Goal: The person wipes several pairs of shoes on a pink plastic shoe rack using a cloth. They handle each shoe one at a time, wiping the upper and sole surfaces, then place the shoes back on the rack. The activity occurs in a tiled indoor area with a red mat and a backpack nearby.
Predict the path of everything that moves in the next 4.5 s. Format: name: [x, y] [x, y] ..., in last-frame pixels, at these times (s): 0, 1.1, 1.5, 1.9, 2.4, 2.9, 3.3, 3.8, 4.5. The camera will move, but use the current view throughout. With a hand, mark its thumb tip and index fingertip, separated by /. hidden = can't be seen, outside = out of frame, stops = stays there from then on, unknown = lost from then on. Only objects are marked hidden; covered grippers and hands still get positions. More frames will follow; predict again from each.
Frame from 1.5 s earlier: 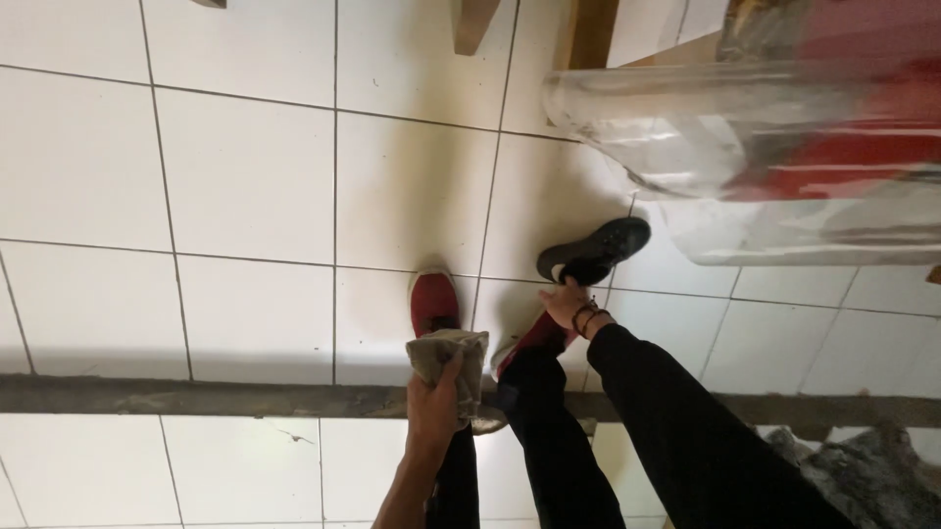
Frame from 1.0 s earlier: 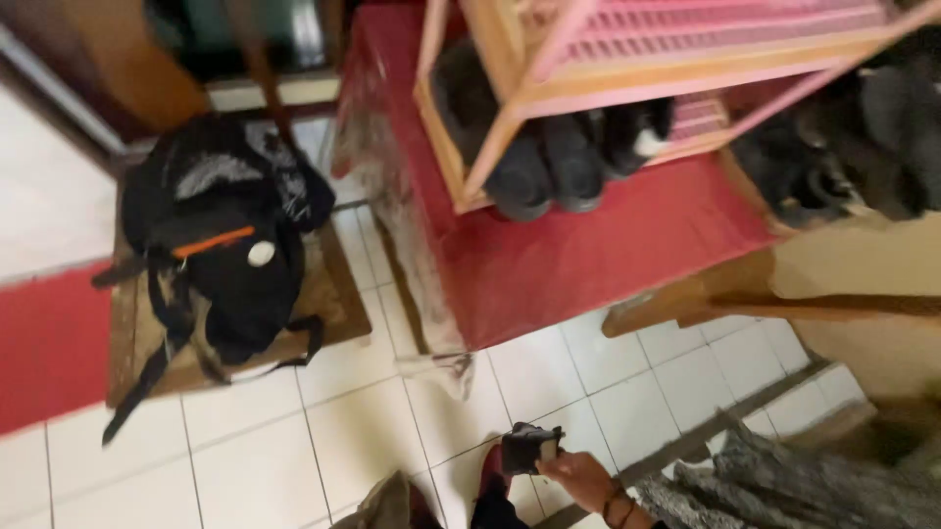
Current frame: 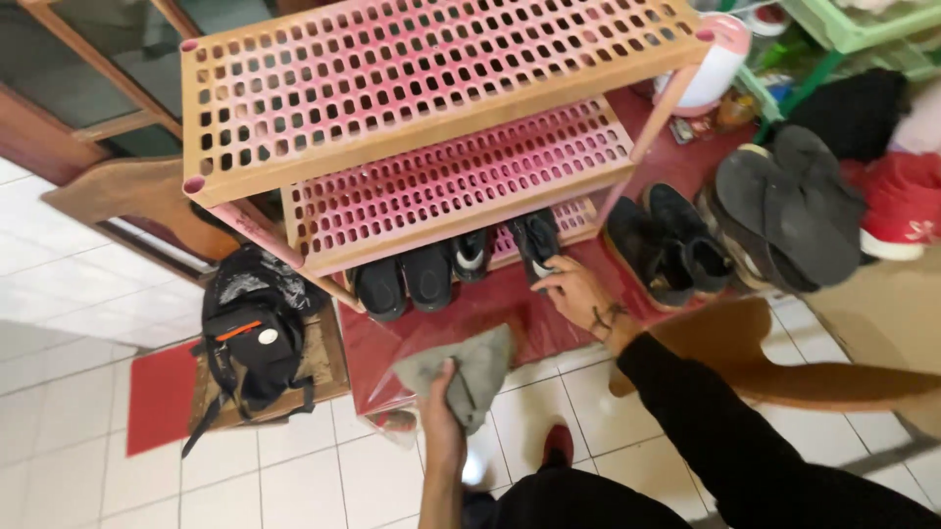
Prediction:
grey-green cloth: [463, 372] [645, 300] [775, 303] [786, 269] [639, 252] [519, 276] [537, 267] [543, 271] [538, 282]
black shoe with white heel: [535, 242] [527, 224] stops
black sneaker with brown sole: [645, 253] [645, 253] [645, 253] [625, 272] [557, 310] [515, 324] [521, 308] [510, 316] [511, 333]
left hand: [445, 365]/[447, 351] [613, 294]/[600, 269] [682, 308]/[661, 282] [677, 298]/[661, 283] [550, 270]/[562, 293] [489, 287]/[500, 294] [496, 269]/[506, 276] [499, 275]/[507, 280] [500, 276]/[497, 273]
right hand: [551, 288]/[537, 286] [653, 321]/[649, 301] [795, 281]/[787, 267] [818, 246]/[785, 244] [651, 265]/[630, 269] [540, 297]/[533, 312] [549, 286]/[545, 313] [558, 297]/[541, 303] [563, 304]/[542, 287]

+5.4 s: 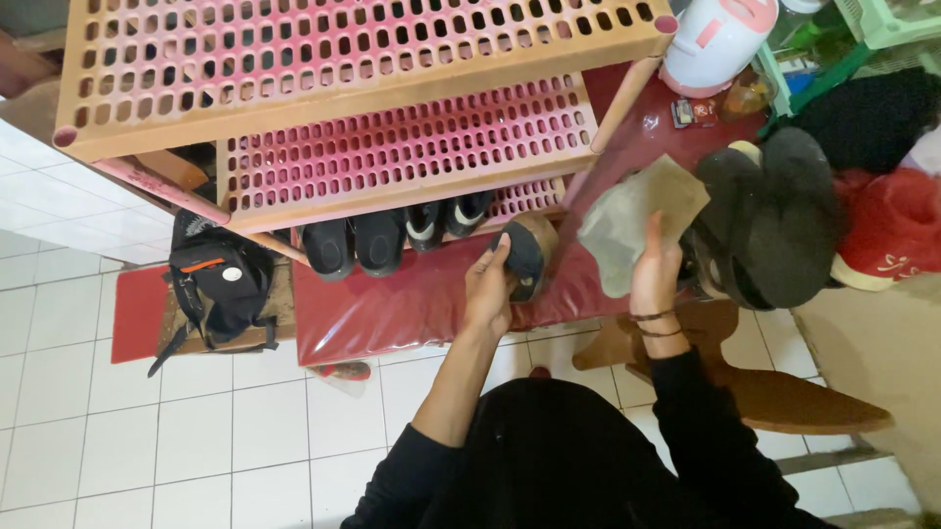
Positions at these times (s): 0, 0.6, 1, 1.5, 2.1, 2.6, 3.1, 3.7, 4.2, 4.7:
grey-green cloth: [638, 220] [542, 245] [536, 273] [521, 260] [561, 241] [511, 279] [571, 253] [535, 272] [590, 246] [542, 303]
black sneaker with brown sole: [525, 254] [493, 229] [473, 234] [470, 249] [480, 301] [467, 319] [490, 282] [489, 300] [493, 283] [492, 283]
left hand: [502, 242]/[515, 243] [478, 238]/[491, 225] [450, 243]/[470, 230] [444, 259]/[462, 246] [436, 257]/[465, 289] [466, 285]/[464, 305] [492, 313]/[474, 324] [472, 321]/[457, 331] [481, 344]/[459, 302] [480, 332]/[445, 283]
right hand: [653, 215]/[635, 210] [524, 268]/[519, 263] [521, 288]/[519, 273] [513, 283]/[504, 300] [611, 224]/[578, 217] [522, 291]/[521, 290] [594, 244]/[577, 240] [551, 279]/[553, 287] [611, 238]/[604, 238] [539, 308]/[539, 298]

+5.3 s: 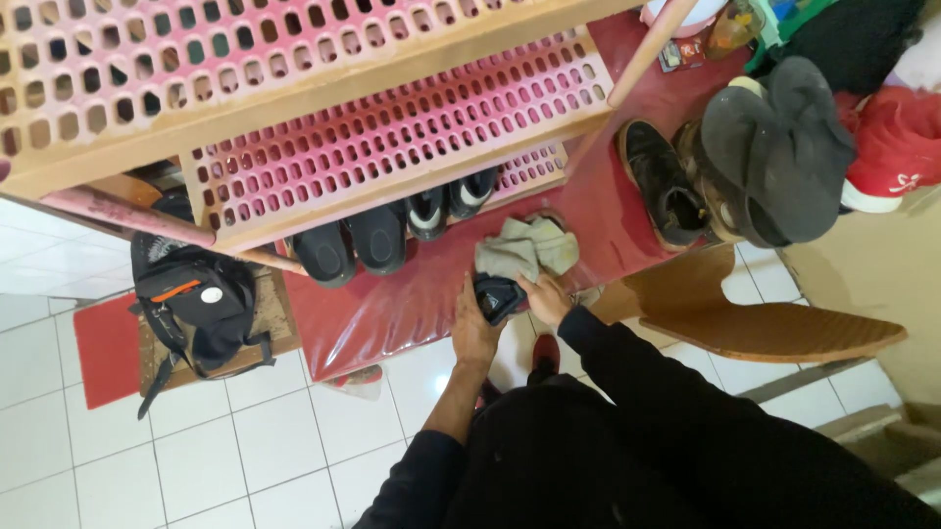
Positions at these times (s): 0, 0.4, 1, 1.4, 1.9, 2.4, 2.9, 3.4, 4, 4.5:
grey-green cloth: [523, 248] [531, 213] [683, 185] [547, 268] [583, 280] [553, 307] [449, 315] [459, 308] [462, 319] [455, 319]
black sneaker with brown sole: [504, 287] [504, 278] [518, 267] [506, 266] [511, 267] [509, 260] [503, 257] [509, 252] [541, 271] [535, 276]
left hand: [508, 317]/[465, 272] [508, 314]/[467, 272] [513, 330]/[466, 270] [499, 317]/[456, 279] [496, 332]/[458, 288] [496, 342]/[462, 294] [444, 327]/[405, 320] [473, 328]/[472, 323] [461, 332]/[458, 317] [452, 331]/[450, 317]
right hand: [517, 279]/[511, 269] [534, 234]/[533, 232] [620, 204]/[618, 199] [526, 284]/[527, 275] [587, 272]/[572, 275] [569, 301]/[559, 291] [485, 337]/[479, 301] [497, 332]/[491, 311] [550, 320]/[558, 302] [604, 329]/[607, 312]

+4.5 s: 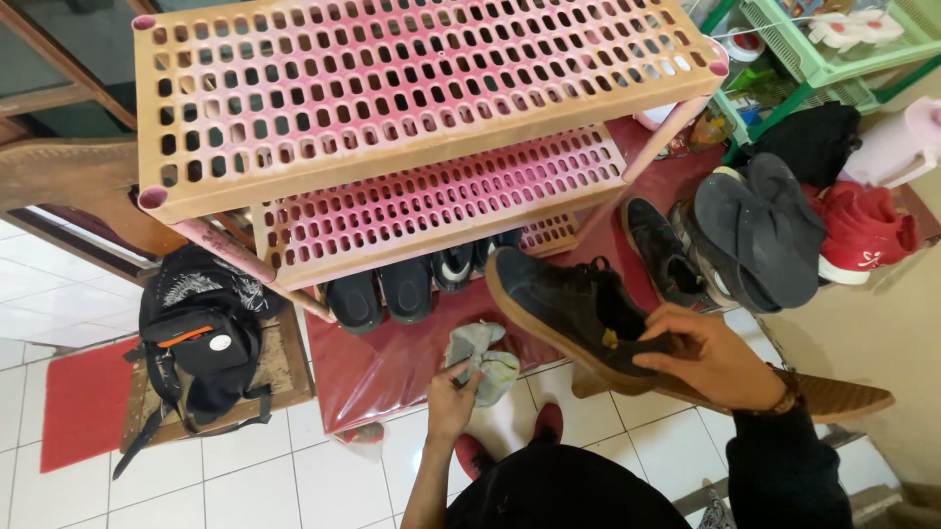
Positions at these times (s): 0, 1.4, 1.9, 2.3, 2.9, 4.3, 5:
grey-green cloth: [482, 361] [517, 334] [660, 340] [775, 344] [707, 309] [585, 292] [592, 291]
black sneaker with brown sole: [576, 316] [549, 228] stops
black sneaker with brown sole: [663, 254] [663, 254] [663, 254] [663, 254] [646, 294] [568, 311] [590, 323]
left hand: [480, 373]/[477, 360] [529, 355]/[518, 328] [652, 320]/[655, 299] [704, 305]/[693, 281] [644, 323]/[623, 316] [538, 271]/[550, 282] [553, 273]/[572, 286]
right hand: [641, 364]/[642, 349] [531, 296]/[509, 315] [671, 310]/[640, 314] [781, 325]/[762, 321] [716, 290]/[705, 289] [625, 302]/[603, 300] [642, 325]/[609, 308]

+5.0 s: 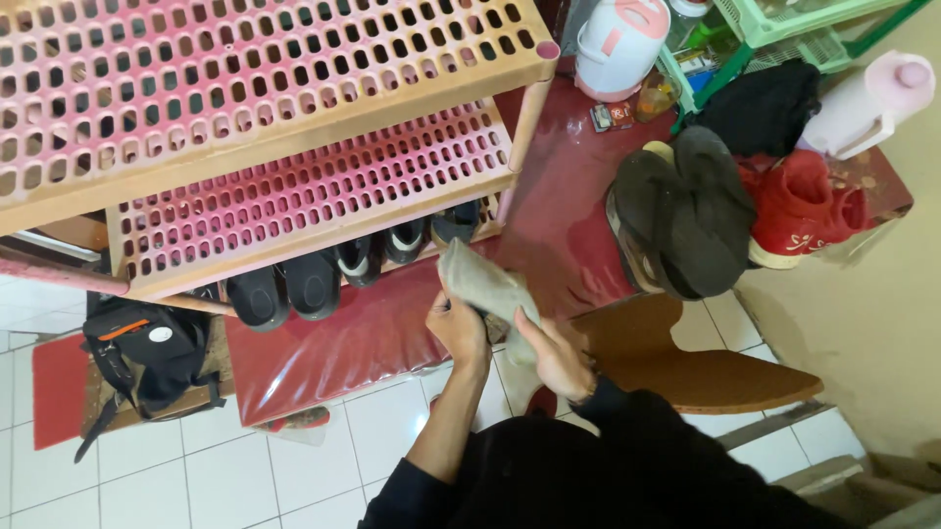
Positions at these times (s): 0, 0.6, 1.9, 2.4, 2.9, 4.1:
grey-green cloth: [488, 291] [512, 226] [502, 303] [437, 280] [545, 346] [488, 304]
black sneaker with brown sole: [493, 322] [498, 277] [444, 284] [441, 324] [449, 316] [472, 358]
left hand: [448, 274]/[475, 284] [489, 279]/[500, 289] [409, 284]/[425, 275] [433, 307]/[447, 297] [381, 301]/[423, 291] [459, 322]/[447, 352]
right hand: [534, 326]/[510, 306] [524, 253]/[514, 245] [499, 337]/[500, 323] [451, 315]/[449, 283] [540, 366]/[541, 349] [514, 340]/[507, 319]

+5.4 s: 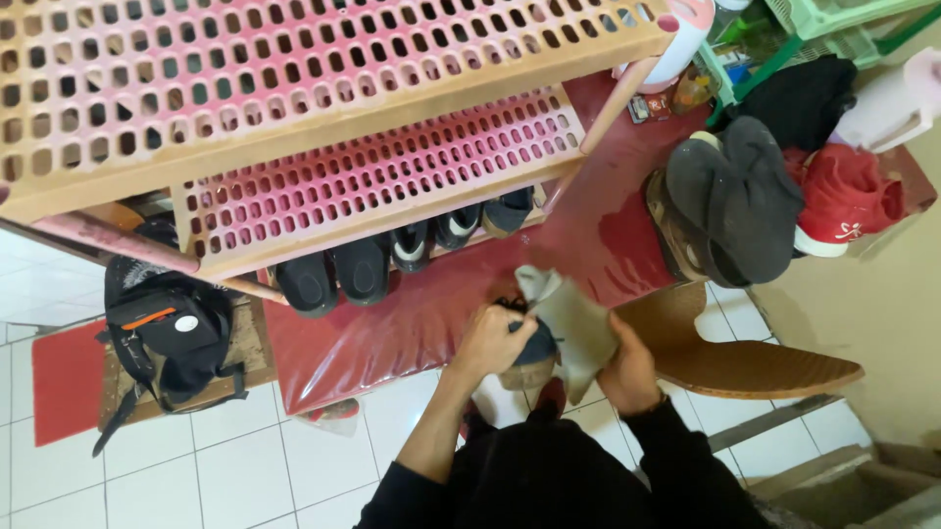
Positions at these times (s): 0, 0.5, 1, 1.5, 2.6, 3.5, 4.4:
grey-green cloth: [570, 323] [549, 329] [507, 346] [309, 300] [181, 247] [459, 332] [750, 274]
black sneaker with brown sole: [528, 348] [528, 349] [430, 284] [310, 222] [256, 274] [219, 238] hidden
left hand: [536, 317]/[522, 330] [529, 305]/[526, 338] [561, 421]/[524, 428] [351, 379]/[299, 346] [167, 328]/[158, 319] [408, 311]/[420, 284] [721, 258]/[719, 253]
right hand: [615, 319]/[589, 306] [543, 395]/[540, 326] [530, 457]/[514, 360] [321, 395]/[323, 359] [181, 290]/[194, 221] [488, 333]/[475, 303] [783, 263]/[755, 246]

